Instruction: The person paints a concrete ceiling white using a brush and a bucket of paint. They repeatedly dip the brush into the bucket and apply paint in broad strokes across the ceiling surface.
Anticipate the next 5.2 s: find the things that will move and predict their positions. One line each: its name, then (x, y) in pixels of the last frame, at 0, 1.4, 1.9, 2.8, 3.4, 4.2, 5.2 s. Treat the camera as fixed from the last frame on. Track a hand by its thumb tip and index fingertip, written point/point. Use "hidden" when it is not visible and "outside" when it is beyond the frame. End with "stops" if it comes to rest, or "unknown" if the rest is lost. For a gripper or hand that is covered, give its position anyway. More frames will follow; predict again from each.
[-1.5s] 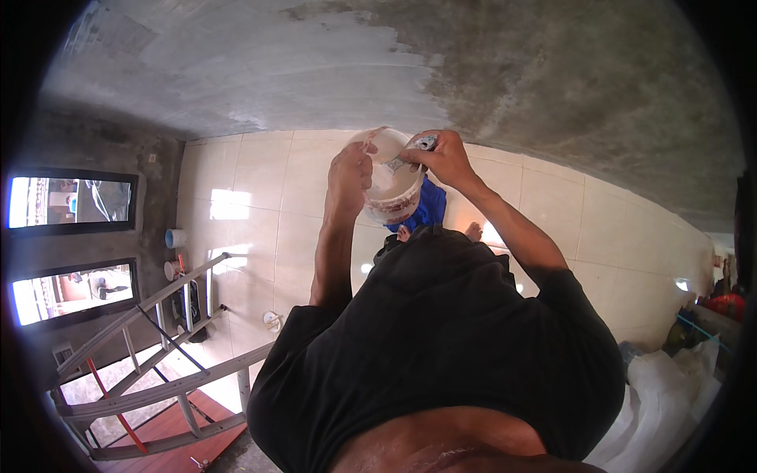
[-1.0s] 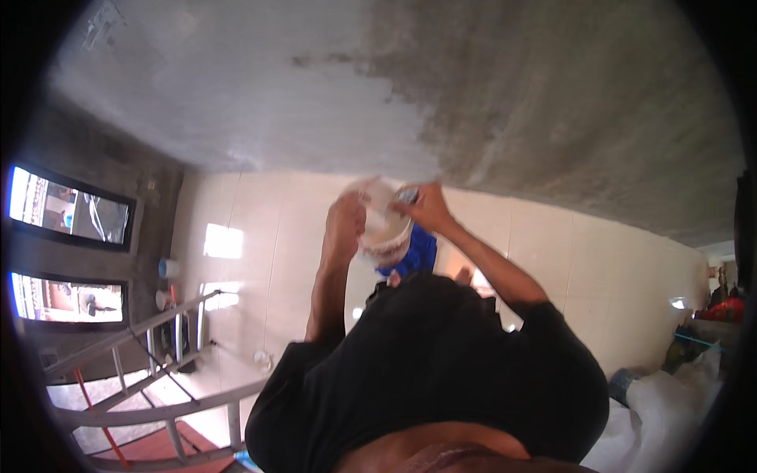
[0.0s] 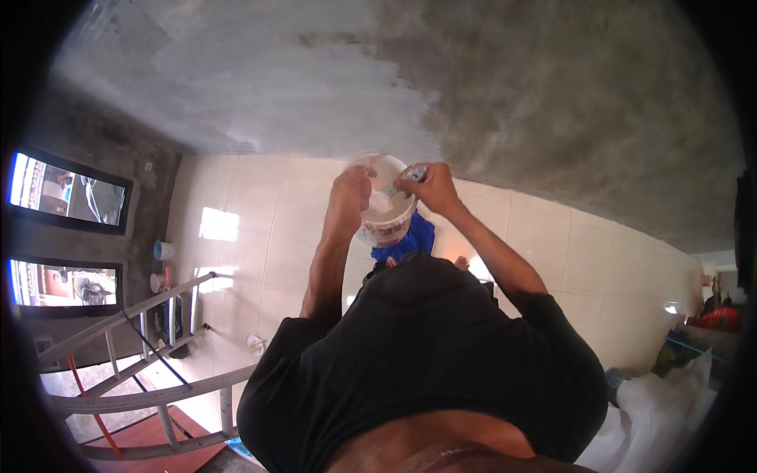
white paint bucket: (382, 202) (371, 202) (368, 198) (371, 198) (359, 201) (370, 200) (373, 201)
left hand: (359, 173)/(372, 177) (336, 170)/(345, 170) (335, 168)/(345, 170) (331, 168)/(341, 170) stops

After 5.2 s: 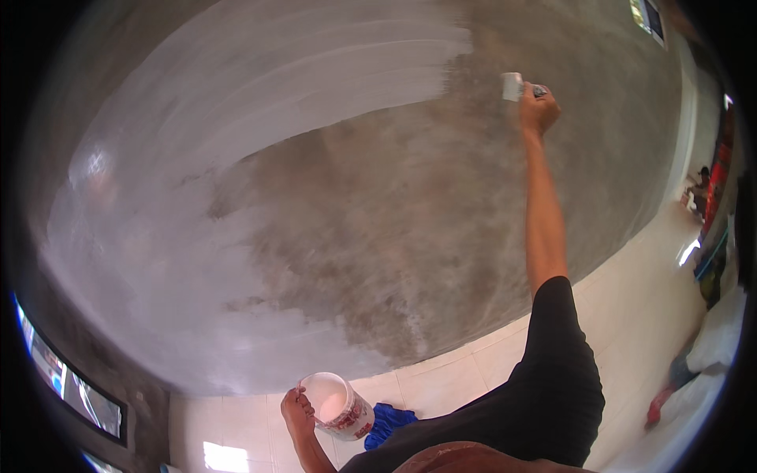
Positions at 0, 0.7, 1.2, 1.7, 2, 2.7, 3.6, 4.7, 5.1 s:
white paint bucket: (337, 406) (322, 411) (304, 414) (337, 402) (333, 393) stops
wide paintbrush: (523, 88) (244, 129) (271, 128) (507, 85) (502, 97) (337, 366) (344, 376) (334, 373) (338, 386)
left hand: (296, 390)/(303, 391) (291, 397)/(298, 396) (274, 400)/(281, 401) (297, 388)/(305, 389) (300, 384)/(309, 384) (303, 372)/(313, 374) (315, 376)/(326, 377) (310, 379)/(318, 380) (310, 374)/(319, 376)
right hand: (527, 82)/(532, 88) (234, 146)/(238, 144) (272, 123)/(283, 126) (521, 80)/(523, 91) (524, 99)/(525, 101) (342, 363)/(344, 354) (354, 380)/(351, 374) (342, 379)/(331, 372) (337, 384)/(340, 379)

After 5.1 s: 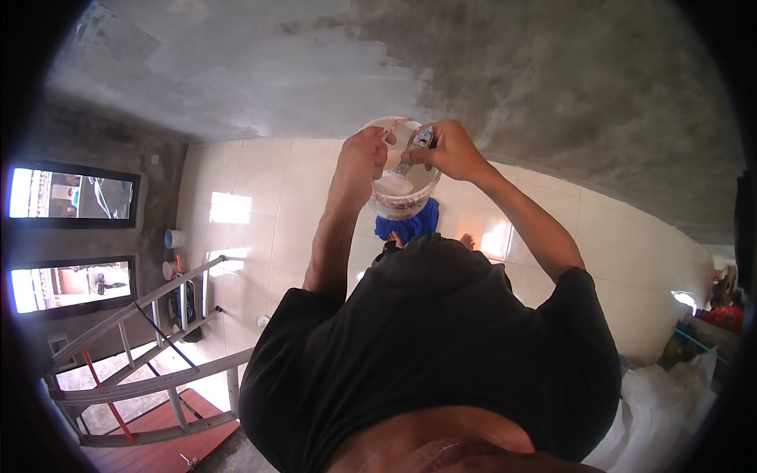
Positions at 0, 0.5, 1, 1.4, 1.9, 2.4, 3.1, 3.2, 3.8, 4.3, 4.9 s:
white paint bucket: (400, 169) (400, 174) (398, 177) (396, 181) (398, 181) (392, 181) (391, 176) (390, 173) (379, 177) (380, 178) (385, 179)
wide paintbrush: (407, 162) (412, 140) (409, 163) (399, 140) (405, 165) (404, 147) (405, 154) (407, 138) (404, 162) (401, 142) (396, 164)
left hand: (379, 136)/(390, 141) (378, 139)/(391, 145) (371, 151)/(383, 155) (368, 137)/(377, 147) (377, 140)/(389, 149) (372, 149)/(387, 151) (372, 143)/(385, 147) (371, 138)/(383, 144) (373, 141)/(385, 146) (360, 143)/(373, 150) (363, 141)/(374, 147)
right hand: (407, 159)/(412, 154) (413, 150)/(417, 139) (403, 164)/(411, 160) (405, 151)/(407, 138) (403, 160)/(408, 161) (405, 156)/(407, 147) (409, 150)/(413, 147) (406, 147)/(411, 139) (405, 154)/(409, 154) (400, 150)/(404, 141) (396, 157)/(400, 156)

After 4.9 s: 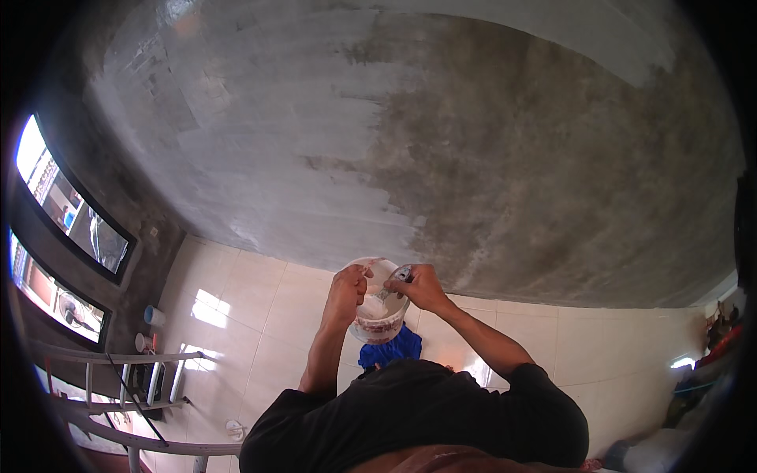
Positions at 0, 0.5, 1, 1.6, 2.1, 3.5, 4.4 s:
white paint bucket: (377, 303) (378, 302) (379, 302) (370, 301) (367, 302) (367, 307) (355, 306)
wide paintbrush: (387, 291) (384, 288) (389, 277) (515, 103) (623, 99) (581, 69) (575, 56)
left hand: (360, 270)/(370, 275) (362, 266)/(371, 274) (361, 268)/(369, 275) (345, 271)/(353, 275) (335, 273)/(344, 277) (332, 279)/(341, 283) (317, 275)/(324, 277)
right hand: (387, 285)/(390, 284) (383, 284)/(388, 284) (389, 284)/(394, 277) (543, 115)/(543, 116) (636, 105)/(636, 116) (576, 68)/(583, 74) (588, 61)/(590, 73)

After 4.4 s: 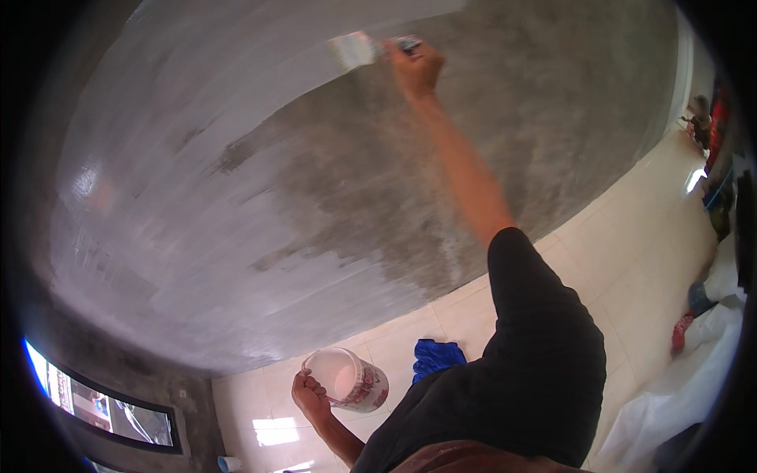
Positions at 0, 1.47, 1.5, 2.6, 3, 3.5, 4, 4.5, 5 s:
white paint bucket: (347, 380) (380, 369) (380, 370) (363, 375) (373, 367) (375, 359) (379, 354) (386, 358) (384, 359)
wide paintbrush: (371, 48) (451, 32) (438, 34) (344, 62) (512, 26) (436, 151) (385, 321) (389, 335) (388, 338)
left hand: (302, 374)/(308, 372) (332, 364)/(341, 361) (333, 365)/(341, 363) (325, 367)/(333, 366) (332, 361)/(342, 360) (335, 347)/(350, 347) (342, 338)/(356, 336) (360, 342)/(375, 339) (354, 344)/(368, 340)
right hand: (385, 42)/(396, 50) (452, 32)/(460, 35) (437, 37)/(445, 39) (357, 56)/(369, 69) (528, 23)/(529, 32) (474, 122)/(472, 121) (387, 314)/(391, 305) (402, 337)/(397, 331) (398, 342)/(392, 334)

